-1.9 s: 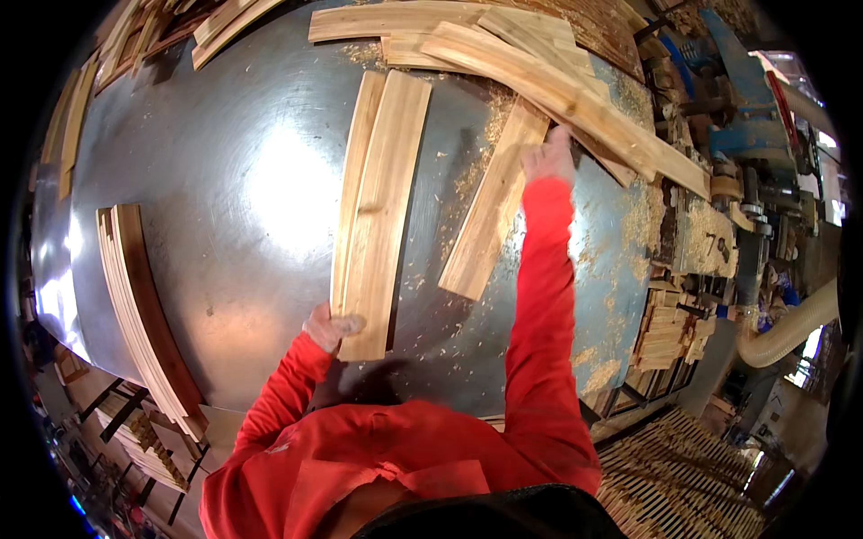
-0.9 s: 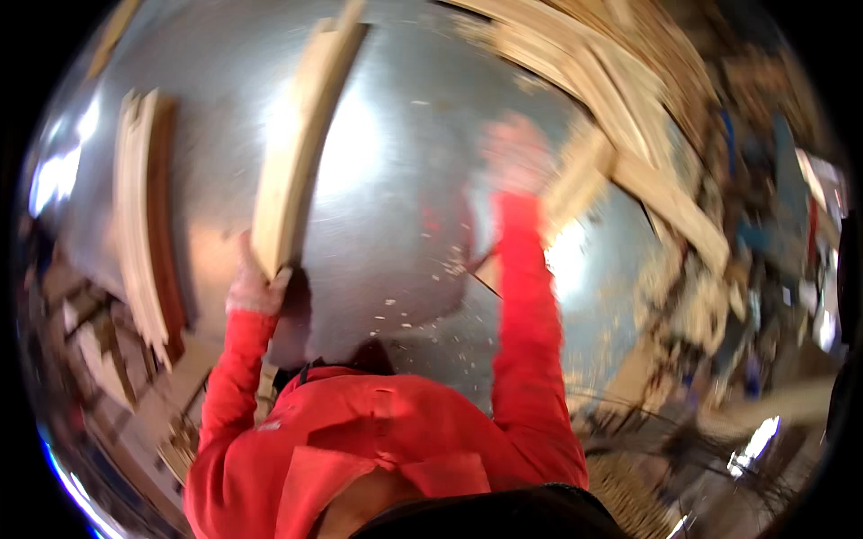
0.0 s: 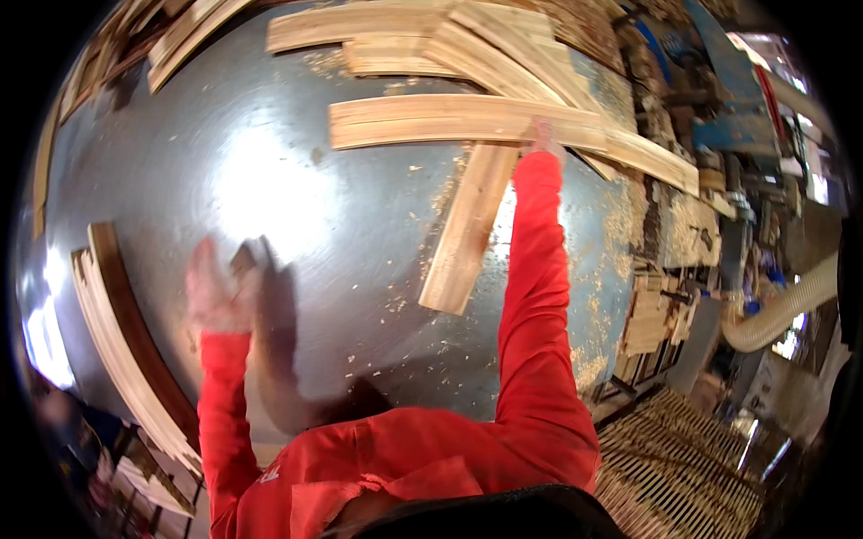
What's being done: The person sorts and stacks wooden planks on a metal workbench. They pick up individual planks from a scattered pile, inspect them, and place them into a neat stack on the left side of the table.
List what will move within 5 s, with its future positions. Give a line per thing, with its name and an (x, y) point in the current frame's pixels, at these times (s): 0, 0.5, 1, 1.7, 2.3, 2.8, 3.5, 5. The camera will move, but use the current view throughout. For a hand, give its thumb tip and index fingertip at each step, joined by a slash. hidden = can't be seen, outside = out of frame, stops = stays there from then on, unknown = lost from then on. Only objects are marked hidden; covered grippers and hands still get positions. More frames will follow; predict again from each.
bundle of pale planks: (465, 119) (430, 117) (422, 120) (287, 224) (280, 204) (323, 167) (327, 157) (196, 278)
pale wooden plank: hidden (550, 124) (591, 149) (300, 203) hidden hidden hidden hidden
wide pale plank: hidden hidden hidden (411, 167) (289, 206) (331, 170) hidden hidden
pale knotty plank: hidden hidden hidden (612, 149) (562, 135) (338, 172) hidden hidden
left hand: (254, 280)/(208, 244) (322, 198)/(327, 162) (349, 241)/(336, 183) (282, 337)/(263, 303) (267, 340)/(252, 307) (312, 304)/(270, 257) (313, 306)/(266, 256) (237, 372)/(192, 350)
right hand: (533, 117)/(536, 123) (577, 119)/(573, 124) (563, 148)/(566, 153) (413, 175)/(423, 136) (548, 111)/(569, 138) (414, 177)/(435, 163) (329, 223)/(352, 224) (456, 289)/(503, 261)

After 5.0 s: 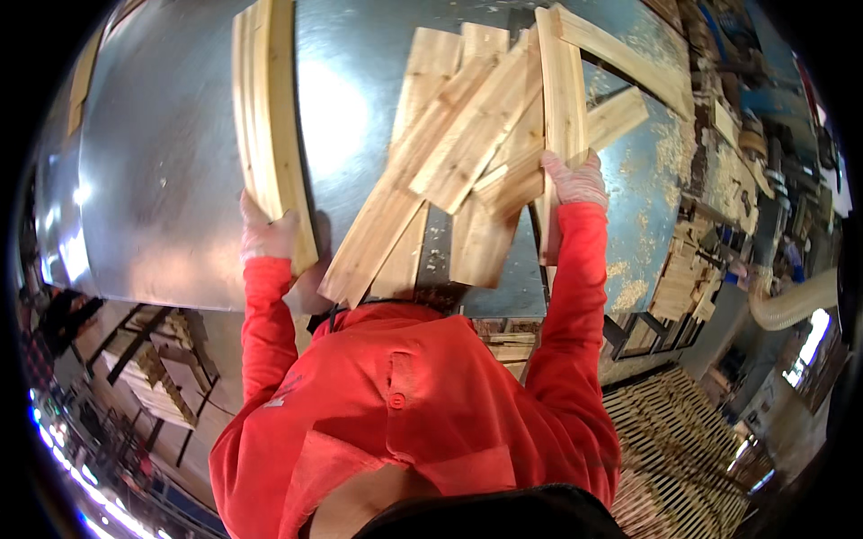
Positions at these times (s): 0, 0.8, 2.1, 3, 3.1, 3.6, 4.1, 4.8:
bundle of pale planks: (267, 121) (266, 121) (275, 134) (185, 179) (186, 175) (179, 158) (172, 191) (172, 191)
wide yellowish plank: hidden (589, 52) (360, 33) (345, 19) (361, 0) hidden hidden hidden
streaked wooden plank: (479, 121) (479, 121) (479, 121) (479, 121) (479, 121) (490, 71) (392, 88) (288, 102)
broad pale plank: hidden hidden hidden hidden hidden (620, 32) (570, 12) (634, 11)
left hand: (289, 216)/(243, 193) (290, 219)/(239, 195) (322, 222)/(257, 192) (205, 285)/(166, 260) (207, 285)/(166, 262) (204, 246)/(158, 232) (377, 147)/(385, 141) (301, 142)/(292, 138)
right hand: (532, 157)/(573, 149) (628, 61)/(604, 78) (355, 84)/(361, 90) outside outside (470, 82)/(539, 71) (535, 25)/(537, 57) (607, 8)/(620, 16)

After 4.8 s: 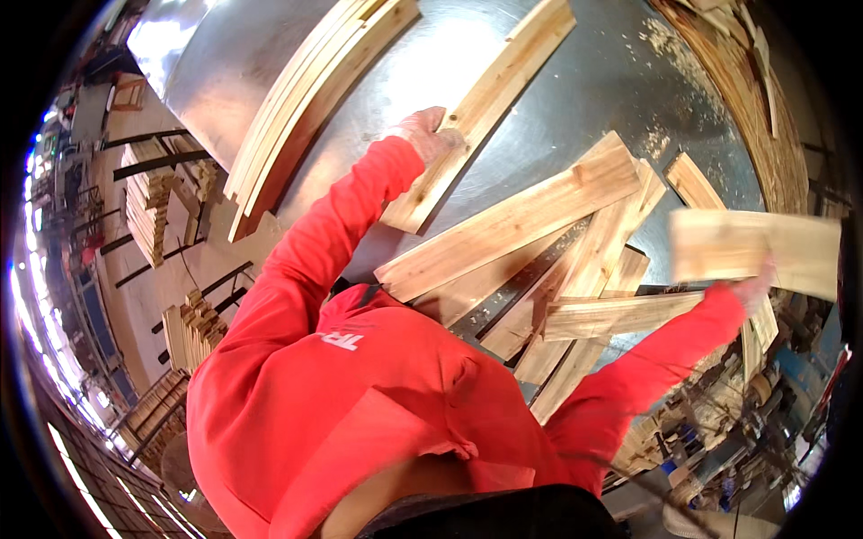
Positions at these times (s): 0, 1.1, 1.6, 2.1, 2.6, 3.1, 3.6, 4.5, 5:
streaked wooden plank: (485, 108) (440, 135) (338, 86) hidden hidden hidden hidden hidden hidden
long reddish plank: (512, 222) (512, 222) (512, 222) (523, 203) (493, 200) (383, 100) hidden hidden hidden
broad pale plank: (762, 252) (454, 124) (371, 83) hidden hidden hidden hidden hidden hidden
pinkish wooden plank: (701, 195) (701, 195) (687, 158) (668, 263) (489, 185) (394, 89) hidden hidden hidden
long pale plank: hidden hidden hidden (701, 215) (701, 215) (641, 89) (404, 101) (424, 107) (424, 107)
yellowish knotty plank: hidden hidden hidden hidden hidden hidden hidden (677, 169) (594, 165)
light wooden plank: hidden hidden hidden hidden hidden hidden (698, 204) (698, 204) (708, 229)
left hand: (457, 140)/(450, 127) (428, 172)/(421, 153) (295, 169)/(279, 131) (440, 270)/(452, 220) (441, 257)/(433, 213) (332, 196)/(308, 156) (336, 192)/(313, 139) (585, 208)/(586, 136) (469, 191)/(475, 216)
right hand: (747, 237)/(749, 243) (451, 177)/(457, 155) (676, 170)/(699, 134) (694, 221)/(680, 215) (547, 154)/(595, 133) (664, 178)/(685, 159) (342, 165)/(368, 150) (625, 175)/(617, 164) (692, 259)/(729, 228)

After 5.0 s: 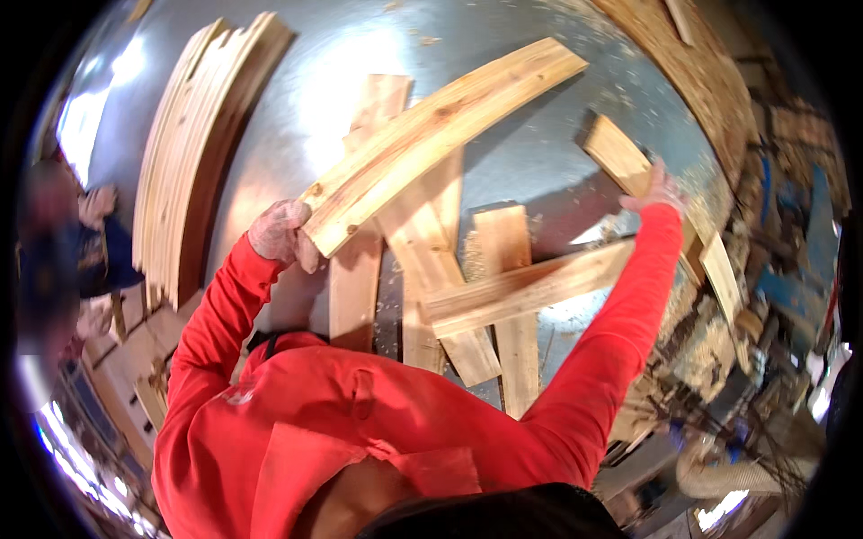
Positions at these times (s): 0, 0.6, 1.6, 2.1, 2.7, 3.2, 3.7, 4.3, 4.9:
grainy wooden plank: (533, 287) (533, 287) (533, 287) (533, 287) (533, 287) (496, 231) (316, 162) (334, 128) (239, 157)
long tan plank: (361, 243) (361, 243) (361, 243) (361, 243) (361, 243) (361, 243) (361, 243) (361, 243) (348, 204)
yellowish knotty plank: (438, 132) (247, 133) (210, 196) hidden hidden hidden hidden hidden hidden
light wooden plank: (634, 168) (642, 75) (297, 225) (243, 183) (234, 149) hidden hidden hidden hidden
tan wooden plank: (431, 263) (431, 263) (431, 263) (388, 208) (410, 197) (309, 207) (308, 170) hidden hidden
left hand: (296, 206)/(314, 228) (212, 262)/(203, 269) (279, 247)/(291, 236) (246, 252)/(217, 221) (387, 285)/(380, 208) (313, 223)/(312, 210) (316, 233)/(324, 218) (327, 193)/(333, 183) (250, 207)/(236, 190)
right hand: (624, 207)/(662, 161) (617, 133)/(669, 86) (321, 174)/(342, 156) (337, 208)/(400, 147) (443, 146)/(460, 107) (513, 268)/(536, 195) (311, 124)/(372, 80) (357, 111)/(408, 80) (316, 251)/(372, 217)

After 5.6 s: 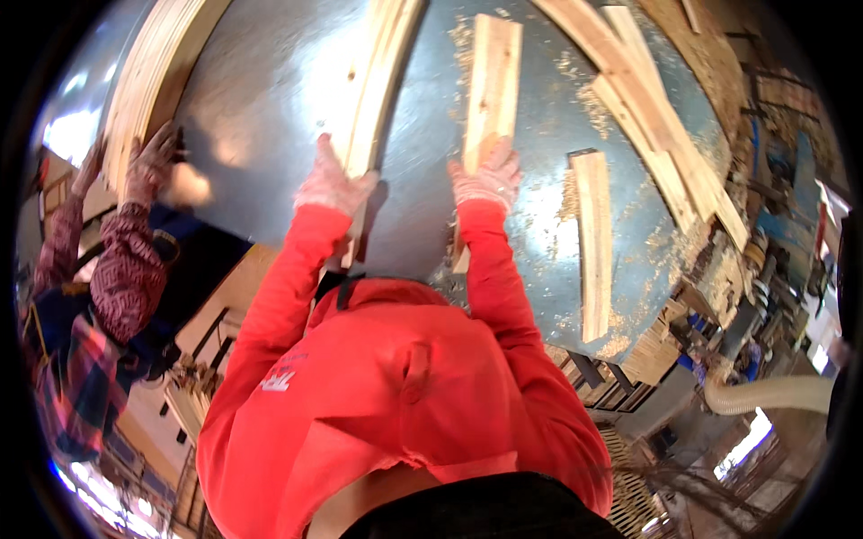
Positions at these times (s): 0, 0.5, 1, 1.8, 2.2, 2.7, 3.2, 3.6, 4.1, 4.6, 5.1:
knotted tan plank: (488, 121) (396, 72) (382, 59) (354, 71) hidden hidden hidden hidden hidden hidden hidden
short pale plank: (595, 243) (595, 243) (470, 103) (506, 105) (497, 112) (486, 71) (441, 63) (429, 60) outside outside (403, 67)
smooth pale plank: hidden hidden (600, 51) (600, 51) (588, 114) (457, 102) (407, 50) (416, 55) outside outside (382, 53)
golden knotty plank: hidden hidden hidden (706, 139) (706, 139) (607, 65) (588, 104) (572, 97) (579, 89) outside (288, 45)
short knotty plank: hidden hidden hidden hidden hidden hidden hidden hidden (674, 91) (647, 101) (608, 147)
left hand: (372, 173)/(319, 133) (345, 182)/(297, 137) (339, 180)/(287, 133) (471, 163)/(475, 162) (485, 148)/(476, 156) (479, 153)/(472, 154) (405, 157)/(383, 125) (382, 154)/(366, 116) (463, 74)/(464, 5) (254, 93)/(246, 81) (373, 178)/(325, 128)
right hand: (452, 156)/(510, 132) (549, 161)/(600, 146) (486, 29)/(495, 28) (598, 118)/(647, 95) (579, 140)/(601, 124) (592, 67)/(587, 34) (578, 118)/(549, 100) (530, 115)/(592, 115) (620, 119)/(615, 89) (642, 94)/(669, 87) (615, 181)/(638, 132)

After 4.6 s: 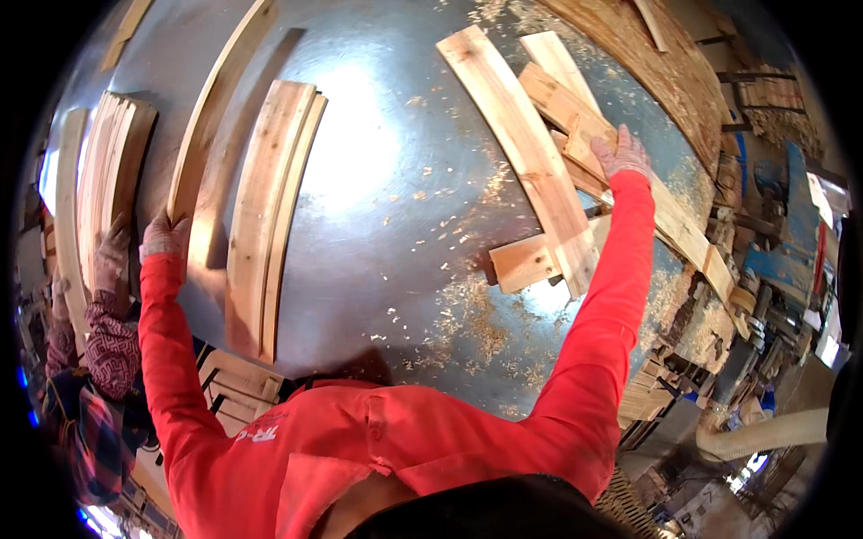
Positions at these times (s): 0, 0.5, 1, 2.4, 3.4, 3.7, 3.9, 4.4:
short pale plank: (286, 222) (301, 196) (306, 201) (263, 181) (266, 240) stops
smooth pale plank: (259, 209) (274, 193) (295, 198) (247, 175) hidden hidden hidden hidden
golden knotty plank: (213, 108) (203, 169) stops
short knotty plank: (600, 148) (554, 215) (465, 190) (282, 188) hidden hidden hidden hidden
pair of tan planks: hidden hidden hidden (590, 143) (543, 266) (462, 277) (445, 274) (402, 248)
pale plank with dark knots: hidden hidden hidden hidden (568, 311) (568, 311) (573, 294) (496, 282)
left hand: (189, 213)/(183, 199) (295, 292)/(243, 252) (281, 261)/(278, 232) (253, 299)/(217, 258) (441, 296)/(455, 261) (442, 300)/(444, 278) (435, 310)/(434, 280) (400, 278)/(378, 240)
right hand: (590, 142)/(625, 124) (561, 256)/(583, 194) (465, 259)/(490, 191) (577, 182)/(608, 139) (498, 304)/(521, 281) (426, 346)/(459, 319) (542, 312)/(599, 306) (471, 302)/(476, 289)

